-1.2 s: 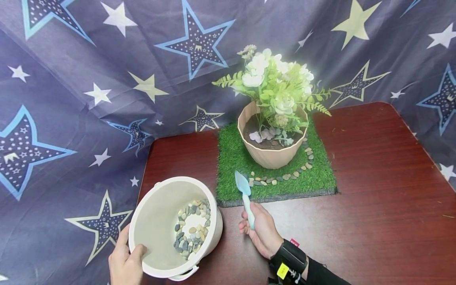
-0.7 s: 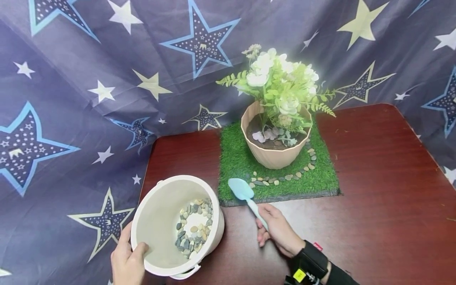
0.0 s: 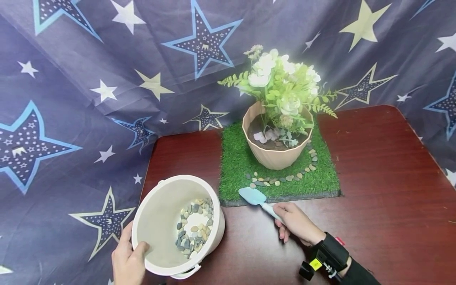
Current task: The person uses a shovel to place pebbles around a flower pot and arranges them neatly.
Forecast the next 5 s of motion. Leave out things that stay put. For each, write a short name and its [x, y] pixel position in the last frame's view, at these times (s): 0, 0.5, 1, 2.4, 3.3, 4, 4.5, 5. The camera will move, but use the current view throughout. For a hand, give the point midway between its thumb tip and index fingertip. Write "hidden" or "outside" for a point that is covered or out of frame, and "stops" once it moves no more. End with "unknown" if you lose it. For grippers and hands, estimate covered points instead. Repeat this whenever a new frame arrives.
white plastic bucket: [178, 226] [179, 226] [178, 227] [212, 232] [215, 234] [208, 233] stops
light blue shovel: [263, 204] [259, 196] [255, 194] [224, 217] [212, 237] [222, 227] [228, 224] [232, 222]
left hand: [135, 229] [135, 230] [134, 230] [165, 229] [167, 228] [159, 228] stops
right hand: [263, 212] [258, 202] [255, 200] [226, 223] [218, 236] [228, 232] [234, 230] [234, 226]

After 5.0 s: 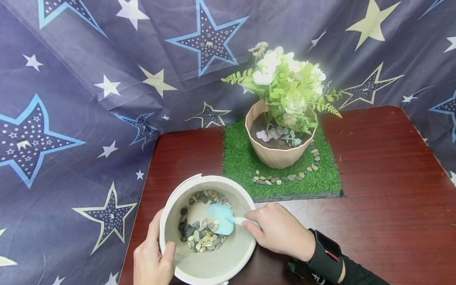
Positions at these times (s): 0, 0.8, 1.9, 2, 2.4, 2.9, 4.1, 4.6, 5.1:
white plastic bucket: [208, 230] [186, 229] [178, 220] stops
light blue shovel: [233, 220] [241, 200] [244, 189] [243, 189] [243, 189] [245, 188] [243, 182] stops
scoopful of pebbles: hidden [211, 198] [228, 175] [228, 174] [237, 173] [240, 173] [241, 168] [242, 167] [245, 169]
left hand: [159, 224] [139, 228] [134, 226] stops
right hand: [235, 224] [249, 201] [241, 196] [240, 195] [240, 199] [242, 198] [239, 189] stops

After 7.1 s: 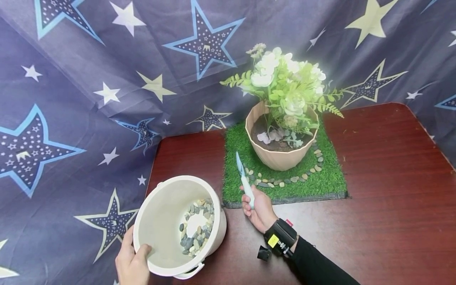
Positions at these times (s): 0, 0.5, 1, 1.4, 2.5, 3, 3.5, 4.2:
white plastic bucket: [180, 226] [180, 226] [179, 226] [179, 226] [181, 227] [210, 233] [218, 235] [220, 236]
light blue shovel: [243, 177] [249, 194] [253, 192] [254, 192] [239, 186] [217, 224] [223, 211] [226, 229]
left hand: [135, 234] [136, 233] [135, 233] [135, 233] [136, 233] [161, 232] [172, 235] [171, 234]
right hand: [238, 186] [247, 200] [249, 199] [250, 199] [244, 199] [225, 226] [230, 216] [229, 233]

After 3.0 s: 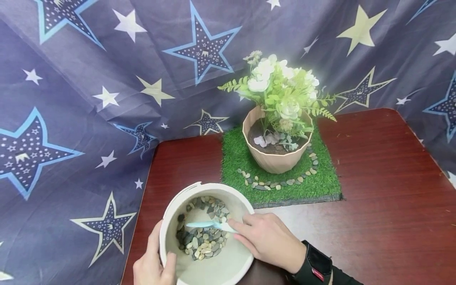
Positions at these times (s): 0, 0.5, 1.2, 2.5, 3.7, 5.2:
white plastic bucket: [207, 235] [216, 236] [217, 237] [216, 238] [187, 233] [167, 227]
light blue shovel: [215, 225] [221, 213] [223, 231] [220, 245] [234, 222] [232, 181]
scoopful of pebbles: hidden hidden hidden [194, 255] [202, 223] [220, 167]
left hand: [159, 234] [170, 236] [169, 236] [169, 234] [139, 234] [123, 240]
right hand: [223, 227] [227, 218] [227, 235] [227, 242] [246, 224] [230, 190]

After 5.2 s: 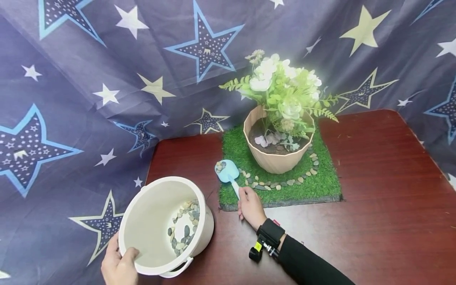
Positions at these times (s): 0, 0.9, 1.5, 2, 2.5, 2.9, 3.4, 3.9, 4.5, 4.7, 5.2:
light blue shovel: [232, 180] [231, 179] [231, 174] [233, 172] [233, 170] [235, 170] [237, 169] [236, 166] [236, 166] [238, 167] [236, 171]
scoopful of pebbles: [220, 166] [233, 166] [234, 163] [233, 161] [234, 160] [236, 159] stops
right hand: [230, 189] [227, 189] [226, 183] [227, 180] [227, 178] [228, 177] [230, 176] [229, 174] [229, 174] [230, 175] [230, 178]

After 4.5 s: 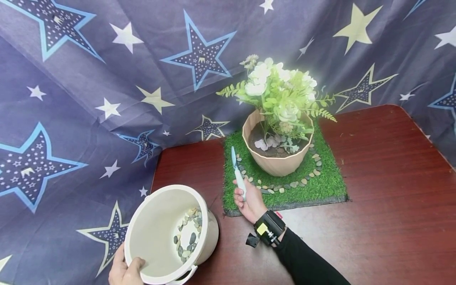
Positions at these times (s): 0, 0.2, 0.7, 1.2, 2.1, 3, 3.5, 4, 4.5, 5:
white plastic bucket: [171, 234] [171, 234] [171, 234] [171, 234] [171, 234] [176, 229] [176, 229] [178, 220] [177, 208] [174, 199]
light blue shovel: [237, 170] [240, 171] [238, 175] [240, 171] [217, 181] [195, 227] [198, 225] [207, 201] [262, 168] [373, 125]
left hand: [127, 250] [127, 250] [128, 250] [128, 251] [128, 250] [134, 240] [134, 240] [137, 231] [138, 220] [137, 210]
right hand: [231, 178] [232, 179] [232, 183] [233, 179] [220, 194] [202, 228] [203, 226] [221, 207] [272, 182] [368, 150]

